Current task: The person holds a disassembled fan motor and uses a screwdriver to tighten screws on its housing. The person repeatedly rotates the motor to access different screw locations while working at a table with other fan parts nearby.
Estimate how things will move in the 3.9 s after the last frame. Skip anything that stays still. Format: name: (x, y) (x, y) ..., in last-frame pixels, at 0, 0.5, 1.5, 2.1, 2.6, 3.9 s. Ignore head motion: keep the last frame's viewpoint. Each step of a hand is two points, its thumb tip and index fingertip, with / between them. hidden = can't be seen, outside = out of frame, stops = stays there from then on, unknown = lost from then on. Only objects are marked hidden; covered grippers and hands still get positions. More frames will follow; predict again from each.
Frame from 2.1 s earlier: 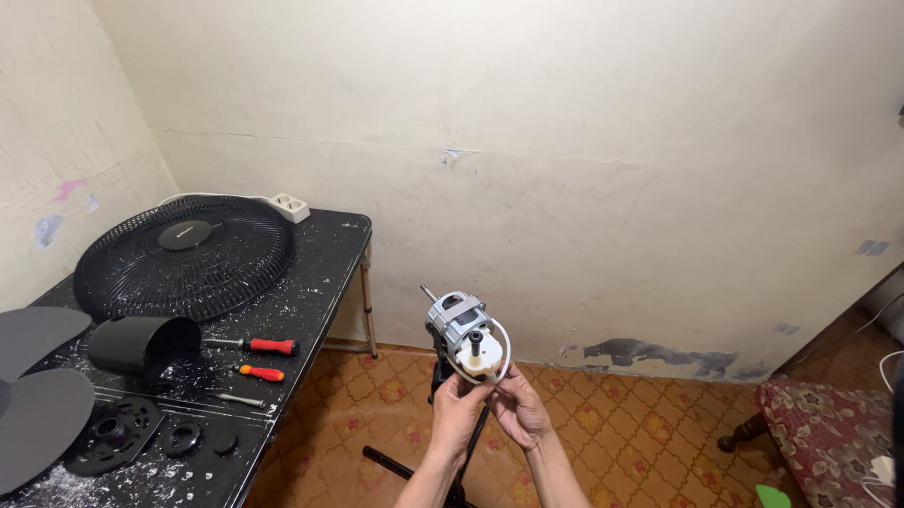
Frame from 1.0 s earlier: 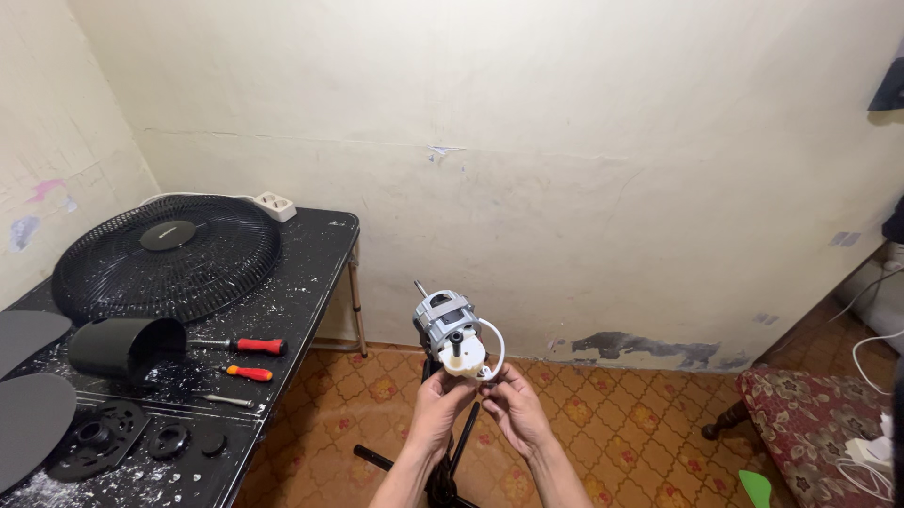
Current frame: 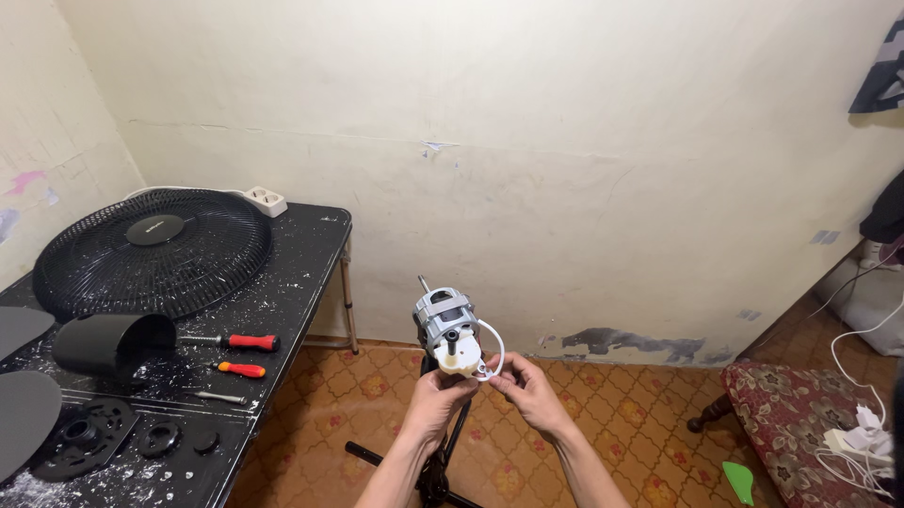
left hand: (472, 382)/(473, 368) (472, 379)/(471, 364) (474, 377)/(474, 366) (466, 375)/(465, 360) (462, 363)/(462, 352) (471, 360)/(471, 354)

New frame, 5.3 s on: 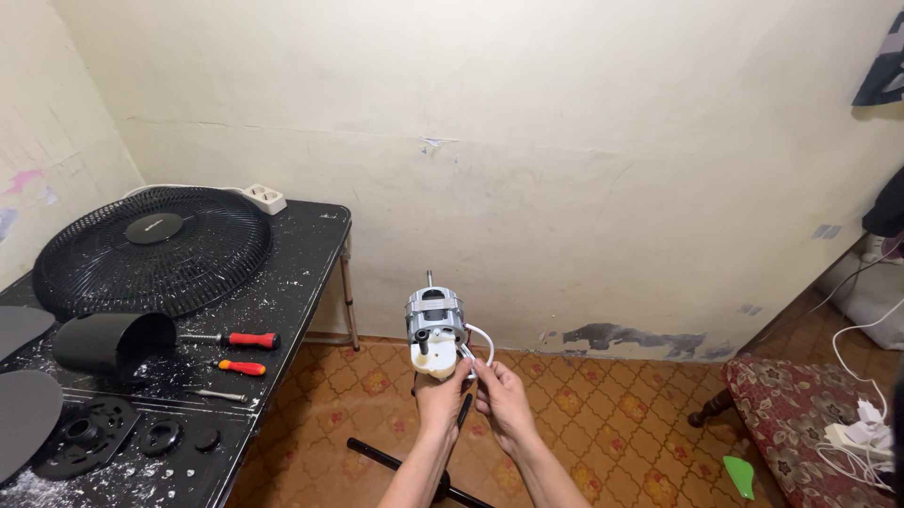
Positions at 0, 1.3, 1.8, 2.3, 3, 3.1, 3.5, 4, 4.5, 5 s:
left hand: (467, 361)/(457, 351) (475, 376)/(469, 366) (474, 372)/(470, 364) (488, 396)/(475, 370) (472, 406)/(460, 379) (470, 406)/(462, 383) (469, 404)/(462, 381) (468, 410)/(464, 395) (469, 405)/(463, 395) (461, 390)/(460, 379)
right hand: (479, 362)/(479, 375) (491, 368)/(493, 378) (490, 367)/(486, 373) (499, 377)/(493, 383) (482, 383)/(470, 387) (481, 393)/(471, 388) (492, 396)/(487, 402) (484, 400)/(477, 395) (495, 402)/(477, 399) (484, 394)/(482, 402)

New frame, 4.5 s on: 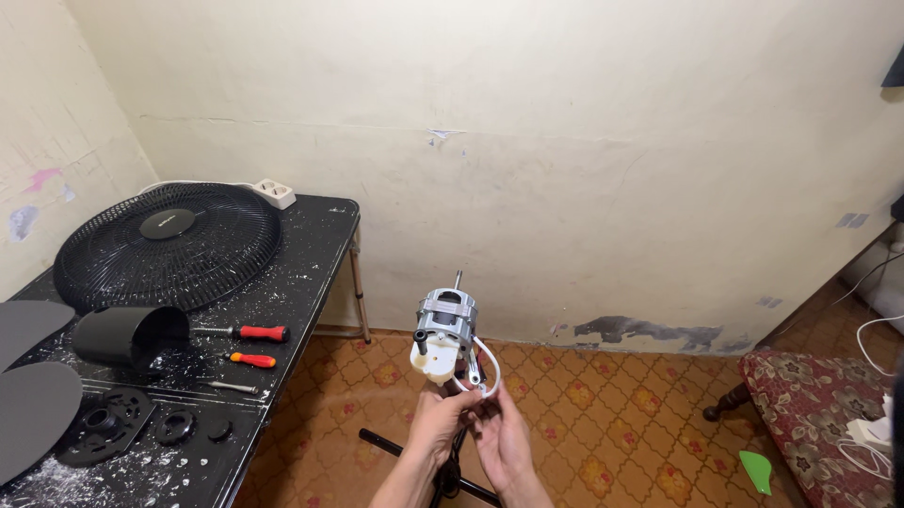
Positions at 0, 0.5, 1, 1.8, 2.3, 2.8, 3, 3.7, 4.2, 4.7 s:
silver fan motor with white gearbox: (444, 330) (447, 326) (452, 327) (443, 326) (455, 328) (461, 334) (463, 333) (460, 337) (465, 325) (461, 284)
left hand: (478, 391)/(471, 382) (470, 376)/(469, 366) (476, 370)/(471, 362) (436, 381)/(423, 365) (449, 374)/(440, 357) (460, 383)/(455, 368) (459, 379)/(458, 374) (464, 389)/(445, 369) (470, 368)/(444, 314) (462, 326)/(450, 268)
right hand: (503, 388)/(486, 386) (492, 381)/(490, 389) (493, 382)/(486, 386) (483, 376)/(483, 383) (477, 382)/(473, 386) (479, 387)/(474, 387) (482, 386)/(477, 387) (474, 390)/(475, 391) (477, 376)/(476, 378) (474, 331)/(473, 336)

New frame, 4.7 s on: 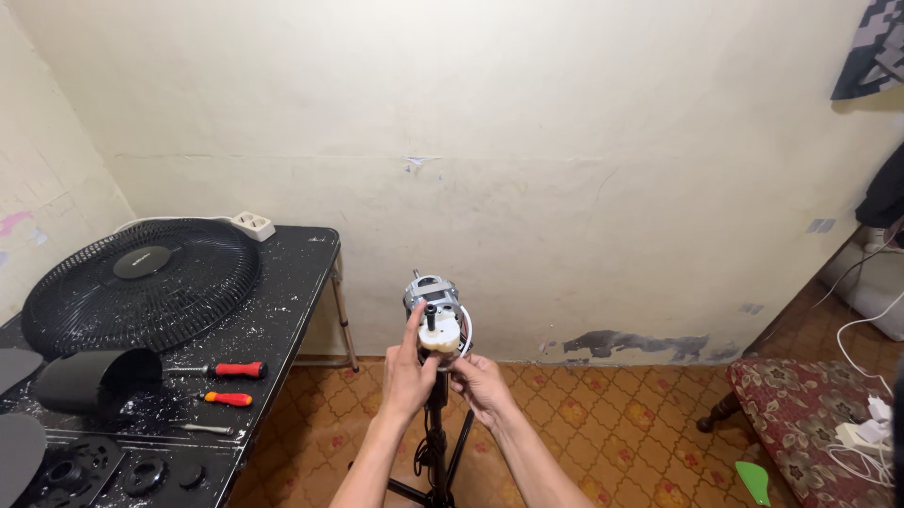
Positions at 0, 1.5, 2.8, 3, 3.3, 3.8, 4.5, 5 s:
left hand: (436, 354)/(420, 296) (441, 351)/(421, 299) (442, 362)/(435, 318) (440, 359)/(434, 307) (459, 343)/(454, 313) stops
right hand: (452, 358)/(452, 362) (460, 358)/(460, 359) (468, 351)/(468, 355) (468, 350)/(462, 351) (467, 354)/(456, 352) (471, 359)/(462, 348) (462, 367)/(463, 346) (465, 369)/(465, 356)

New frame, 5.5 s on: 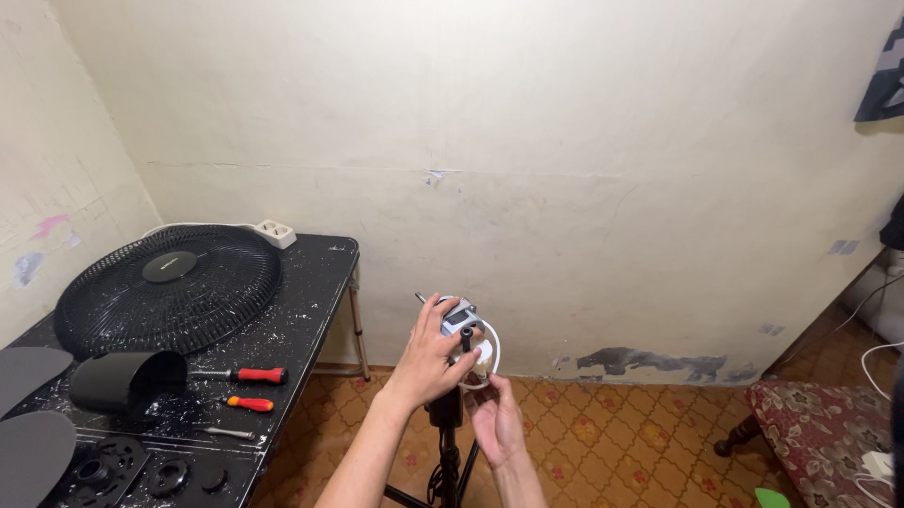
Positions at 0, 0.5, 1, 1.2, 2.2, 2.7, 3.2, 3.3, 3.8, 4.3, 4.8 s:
left hand: (478, 354)/(477, 334) (477, 355)/(477, 334) (479, 355)/(480, 334) (482, 355)/(481, 336) (486, 374)/(481, 332) (481, 365)/(477, 331) (487, 368)/(471, 334) (483, 369)/(467, 332) (462, 393)/(474, 391) (454, 372)/(464, 370) (451, 366)/(463, 366)
right hand: (495, 375)/(483, 365) (495, 374)/(487, 365) (500, 367)/(492, 356) (498, 361)/(493, 352) (491, 363)/(483, 355) (494, 357)/(485, 346) (494, 361)/(487, 343) (491, 361)/(480, 342) (489, 365)/(484, 349) (486, 365)/(479, 351) (491, 363)/(480, 360)

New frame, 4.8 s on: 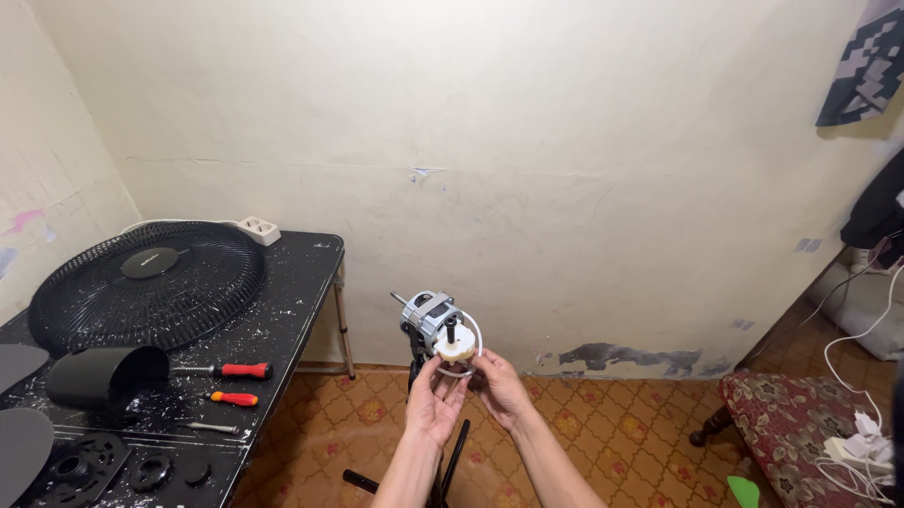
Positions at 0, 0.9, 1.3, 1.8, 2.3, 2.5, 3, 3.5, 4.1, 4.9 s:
left hand: (435, 359)/(446, 359) (435, 363)/(448, 363) (435, 366)/(444, 368) (444, 361)/(450, 363) (445, 364)/(452, 365) (447, 364)/(454, 363) (456, 364)/(457, 365) stops
right hand: (474, 355)/(464, 352) (482, 356)/(470, 353) (476, 372)/(470, 368) (476, 371)/(472, 370) (474, 367)/(469, 366) (476, 367)/(471, 366) (474, 365)/(472, 368) (473, 374)/(466, 365) (473, 365)/(471, 363) (473, 364)/(469, 361)

